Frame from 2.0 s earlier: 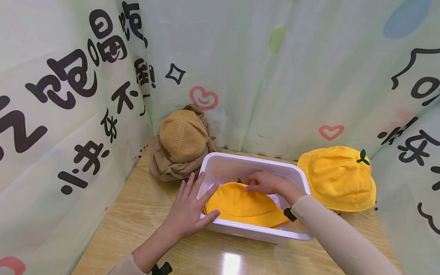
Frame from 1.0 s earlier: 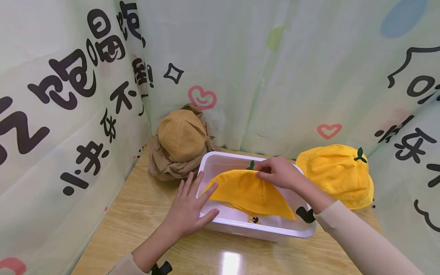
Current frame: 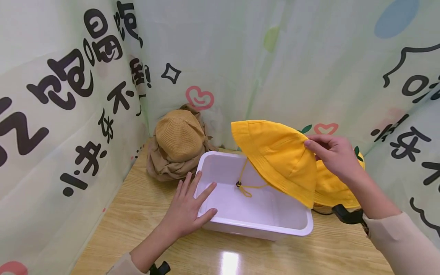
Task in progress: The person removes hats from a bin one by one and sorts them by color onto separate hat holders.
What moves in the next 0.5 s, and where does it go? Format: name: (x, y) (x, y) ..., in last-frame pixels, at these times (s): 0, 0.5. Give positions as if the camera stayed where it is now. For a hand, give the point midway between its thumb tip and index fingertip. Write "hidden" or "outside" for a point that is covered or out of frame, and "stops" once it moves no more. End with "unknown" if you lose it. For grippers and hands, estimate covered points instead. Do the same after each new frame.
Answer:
yellow bucket hat with green sprout: (282, 157) (318, 154)
right hand: (308, 142) (344, 133)

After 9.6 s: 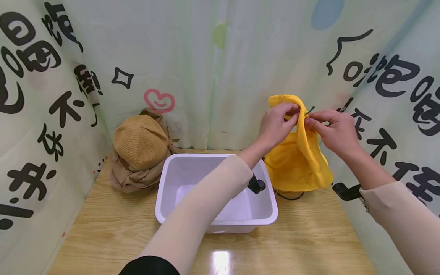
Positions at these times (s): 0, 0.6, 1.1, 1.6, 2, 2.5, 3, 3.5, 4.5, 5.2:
yellow bucket hat with green sprout: (307, 141) (308, 142) (301, 142) (308, 140) (303, 145) (299, 152) (299, 155) (300, 157) (297, 160) (294, 160)
left hand: (304, 114) (313, 116) (299, 110) (302, 109) (300, 117) (296, 127) (294, 132) (295, 135) (310, 156) (307, 157)
right hand: (309, 119) (318, 112) (330, 114) (342, 116) (337, 124) (330, 132) (327, 135) (328, 138) (320, 147) (316, 147)

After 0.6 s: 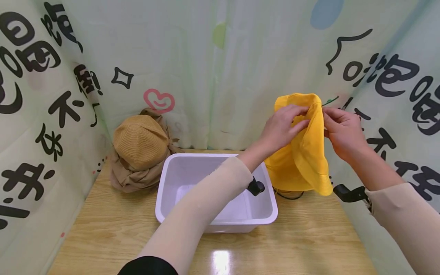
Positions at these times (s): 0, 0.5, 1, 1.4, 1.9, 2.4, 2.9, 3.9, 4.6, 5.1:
yellow bucket hat with green sprout: (308, 141) (301, 142) (308, 139) (302, 145) (299, 151) (299, 154) (299, 157) (297, 160) (294, 160) (293, 160)
left hand: (312, 116) (299, 110) (302, 109) (300, 117) (295, 127) (294, 132) (294, 135) (310, 156) (307, 157) (306, 158)
right hand: (317, 112) (330, 114) (342, 115) (337, 123) (330, 132) (327, 135) (328, 138) (320, 147) (316, 147) (311, 143)

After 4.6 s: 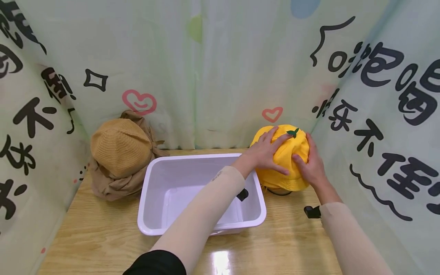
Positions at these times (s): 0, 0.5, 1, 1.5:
right hand: (304, 142) (299, 138) (299, 145) (297, 152)

